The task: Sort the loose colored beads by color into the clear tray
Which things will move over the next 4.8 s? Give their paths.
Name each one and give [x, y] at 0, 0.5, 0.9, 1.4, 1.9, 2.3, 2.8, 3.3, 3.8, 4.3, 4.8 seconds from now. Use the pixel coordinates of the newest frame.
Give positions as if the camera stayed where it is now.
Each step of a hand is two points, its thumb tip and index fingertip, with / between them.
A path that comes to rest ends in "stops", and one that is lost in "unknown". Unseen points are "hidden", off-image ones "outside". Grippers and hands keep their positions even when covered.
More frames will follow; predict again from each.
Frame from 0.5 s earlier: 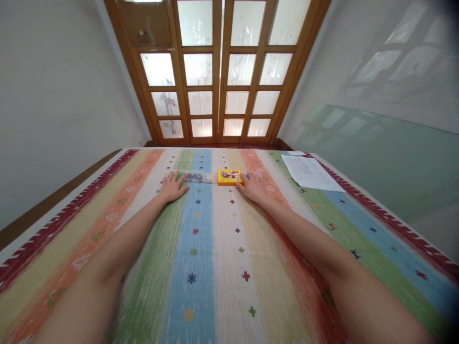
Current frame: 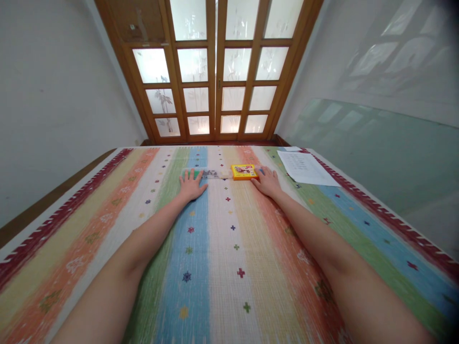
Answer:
clear box of green beads: [194, 174] [205, 172] stops
clear box of gray-purple beads: [211, 174] [221, 171] stops
clear box of white beads: [224, 174] [234, 171] stops
yellow box with picture: [244, 172] [254, 170] stops
clear box of blue beads: [265, 172] [274, 170] stops
left hand: [207, 185]/[201, 171] [219, 181]/[214, 169] [220, 179]/[215, 167] [217, 184]/[217, 172] [212, 197]/[210, 183] stops
right hand: [253, 179]/[255, 170] [264, 177]/[266, 168] [264, 175]/[267, 167] [249, 182]/[247, 171] [215, 197]/[214, 185] [215, 197]/[215, 184] stops

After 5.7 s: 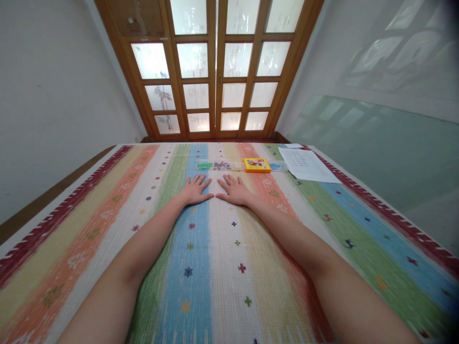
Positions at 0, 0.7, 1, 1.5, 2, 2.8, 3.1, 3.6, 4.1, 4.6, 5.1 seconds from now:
clear box of green beads: [204, 166] [204, 166] [205, 166] [196, 166] [167, 169] stops
clear box of gray-purple beads: [222, 166] [222, 166] [222, 166] [214, 166] [183, 166] stops
clear box of white beads: [237, 166] [237, 166] [237, 166] [228, 167] [199, 167] stops
yellow box with picture: [257, 164] [257, 164] [257, 164] [247, 166] [219, 167] stops
clear box of blue beads: [278, 166] [278, 166] [274, 166] [268, 167] [240, 170] [211, 180] [209, 181] [212, 180] stops

